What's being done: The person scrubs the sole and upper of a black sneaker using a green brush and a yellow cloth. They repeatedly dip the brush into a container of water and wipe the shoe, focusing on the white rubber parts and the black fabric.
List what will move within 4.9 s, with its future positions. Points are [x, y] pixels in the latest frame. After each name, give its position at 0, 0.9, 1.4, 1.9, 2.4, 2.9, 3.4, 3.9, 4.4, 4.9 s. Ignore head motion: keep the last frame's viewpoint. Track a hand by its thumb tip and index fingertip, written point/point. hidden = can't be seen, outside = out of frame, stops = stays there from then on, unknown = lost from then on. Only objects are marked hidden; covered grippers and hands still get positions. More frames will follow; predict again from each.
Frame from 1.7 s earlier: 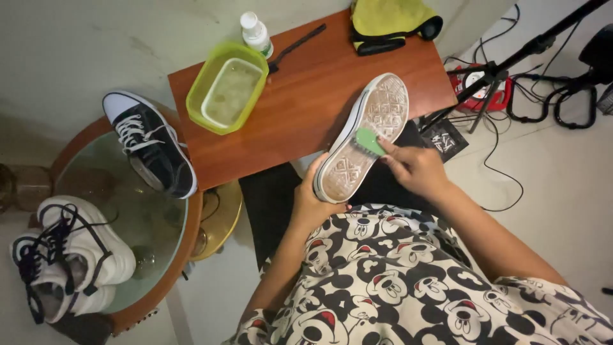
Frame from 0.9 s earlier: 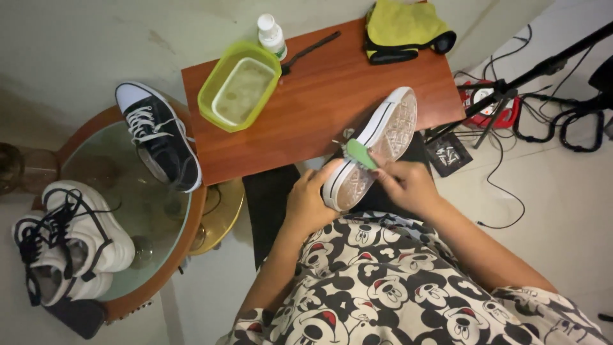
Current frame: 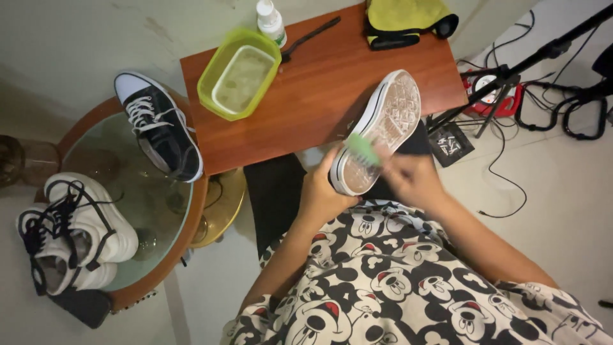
black sneaker with white rubber sole: [376, 132] [379, 130] [375, 126] [376, 125] [374, 128] [363, 133] stops
green scrub brush: [367, 151] [364, 181] [377, 150] [394, 135] [388, 137] [393, 112] [404, 97] [416, 97] [405, 90] [405, 91]
left hand: [361, 196]/[344, 139] [358, 197]/[349, 140] [361, 197]/[340, 136] [365, 196]/[341, 135] [354, 199]/[337, 138] [342, 202]/[326, 141] [344, 201]/[328, 140] [345, 201]/[331, 139] stops
right hand: [380, 168]/[383, 179] [381, 190]/[373, 182] [391, 167]/[392, 167] [407, 150]/[402, 142] [402, 152]/[405, 155] [402, 129]/[401, 126] [412, 114]/[413, 116] [423, 110]/[422, 116] [414, 106]/[416, 108] [413, 104]/[414, 112]

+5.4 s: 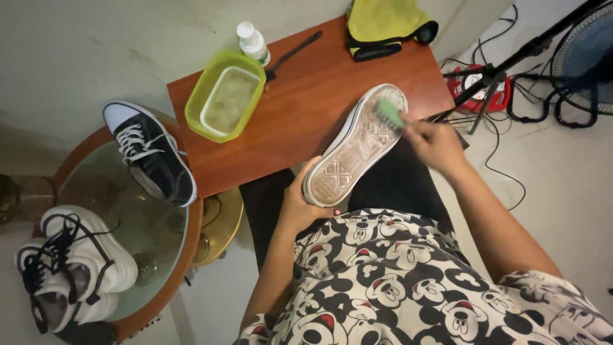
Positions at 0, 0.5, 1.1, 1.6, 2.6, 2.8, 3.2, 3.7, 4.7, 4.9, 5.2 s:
green scrub brush: [394, 117] [412, 111] [412, 110] [405, 119] [408, 119] [393, 135] [409, 116] [385, 141] [393, 115] [400, 104] [399, 101]
right hand: [402, 133]/[405, 140] [421, 124]/[419, 123] [419, 124]/[415, 125] [413, 136]/[411, 126] [414, 138]/[411, 128] [408, 152]/[406, 148] [420, 132]/[416, 120] [396, 157]/[393, 158] [405, 134]/[408, 139] [411, 120]/[412, 124] [405, 115]/[405, 113]

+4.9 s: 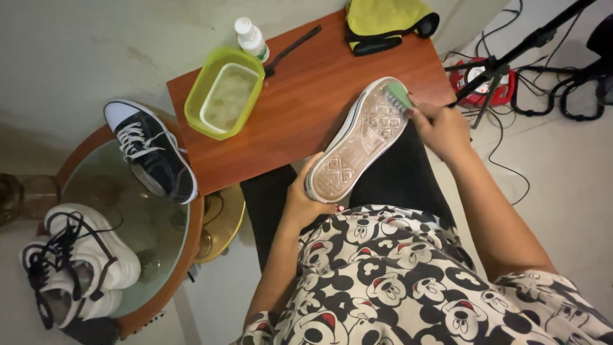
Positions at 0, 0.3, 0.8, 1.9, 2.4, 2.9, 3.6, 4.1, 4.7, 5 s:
green scrub brush: [401, 97] [400, 94] [396, 95] [403, 118] [405, 116] [379, 144] [400, 114] [391, 119] [391, 121] [399, 116]
right hand: [412, 114]/[413, 117] [406, 108]/[406, 106] [405, 110]/[411, 115] [412, 135]/[412, 142] [415, 134]/[411, 118] [391, 161]/[389, 157] [414, 132]/[406, 121] [405, 137]/[404, 134] [405, 137]/[405, 141] [412, 131]/[413, 138]

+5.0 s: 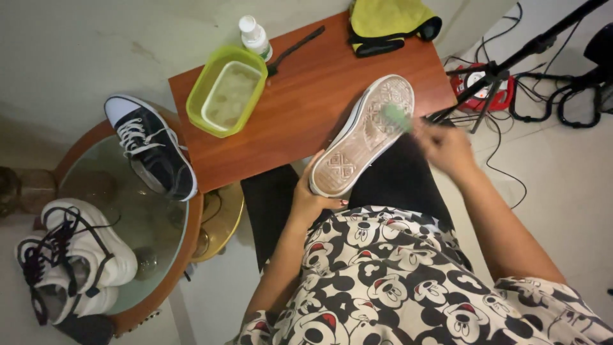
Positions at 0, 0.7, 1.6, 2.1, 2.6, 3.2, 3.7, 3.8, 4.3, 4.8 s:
green scrub brush: [399, 119] [403, 112] [399, 115] [386, 131] [383, 137] [381, 140] [392, 138] [393, 143] [398, 150] [374, 157]
left hand: [351, 206]/[326, 150] [349, 205]/[325, 148] [349, 205]/[326, 148] [341, 206]/[322, 147] [336, 204]/[322, 144] [337, 203]/[325, 144] [349, 204]/[329, 147] [354, 206]/[331, 149] [366, 207]/[341, 148] [365, 206]/[338, 150]
right hand: [412, 134]/[414, 141] [410, 128]/[408, 127] [409, 133]/[404, 125] [401, 140]/[404, 142] [399, 146]/[404, 144] [399, 150]/[405, 150] [412, 155]/[411, 152] [413, 160]/[412, 154] [418, 171]/[416, 168] [395, 179]/[388, 174]

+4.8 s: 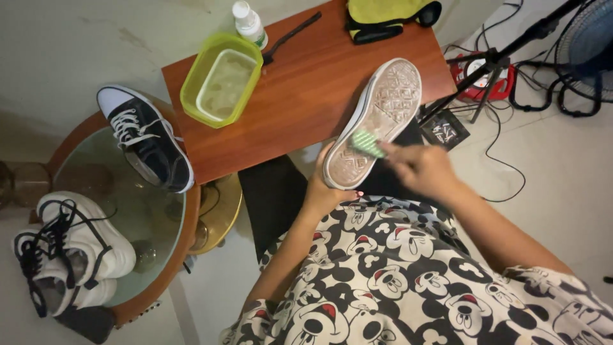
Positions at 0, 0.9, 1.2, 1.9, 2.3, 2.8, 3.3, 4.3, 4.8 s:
black sneaker with white rubber sole: [373, 125] [374, 128] [373, 129] [353, 122] [347, 116] [345, 120] [342, 117] [353, 119] [355, 114]
green scrub brush: [372, 146] [381, 133] [383, 125] [424, 72] [372, 122] [403, 81] [364, 104] [401, 68] [388, 82]
left hand: [363, 195]/[335, 139] [351, 191]/[340, 136] [346, 190]/[338, 142] [328, 185]/[306, 132] [327, 165]/[308, 146] [328, 164]/[322, 166] [316, 158]/[319, 168] [308, 148]/[323, 168] [314, 150]/[321, 169]
right hand: [393, 168]/[386, 163] [396, 150]/[392, 146] [404, 141]/[404, 144] [433, 92]/[434, 73] [383, 141]/[379, 127] [414, 103]/[413, 104] [380, 121]/[380, 129] [409, 91]/[410, 70] [394, 102]/[395, 82]

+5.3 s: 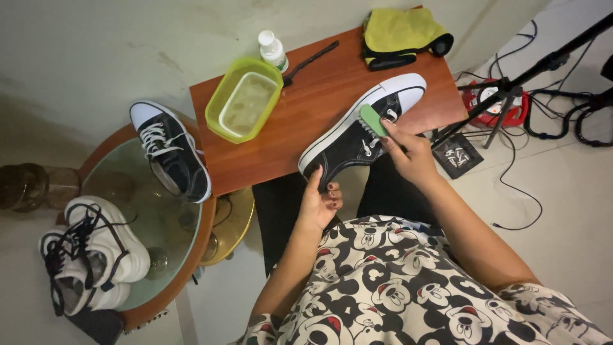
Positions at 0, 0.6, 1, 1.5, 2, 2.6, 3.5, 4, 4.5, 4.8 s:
black sneaker with white rubber sole: [359, 132] [364, 139] [367, 134] [363, 134] [362, 136] [369, 126] [370, 125] [374, 115] [370, 120] [368, 120]
green scrub brush: [374, 122] [373, 118] [372, 114] [372, 113] [379, 119] [462, 70] [439, 42] [448, 49] [450, 48] [443, 50]
left hand: [318, 163]/[326, 181] [340, 182]/[292, 163] [324, 175]/[332, 152] [329, 176]/[341, 155] [325, 174]/[340, 154] [327, 173]/[341, 152] [334, 175]/[346, 157] [345, 163]/[357, 154] [342, 171]/[356, 160] [344, 172]/[357, 162]
right hand: [384, 139]/[381, 122] [385, 137]/[382, 118] [384, 134]/[381, 117] [385, 133]/[381, 112] [391, 139]/[388, 120] [460, 93]/[468, 76] [434, 59]/[445, 46] [436, 76]/[447, 59] [445, 70]/[455, 52] [440, 71]/[450, 53]

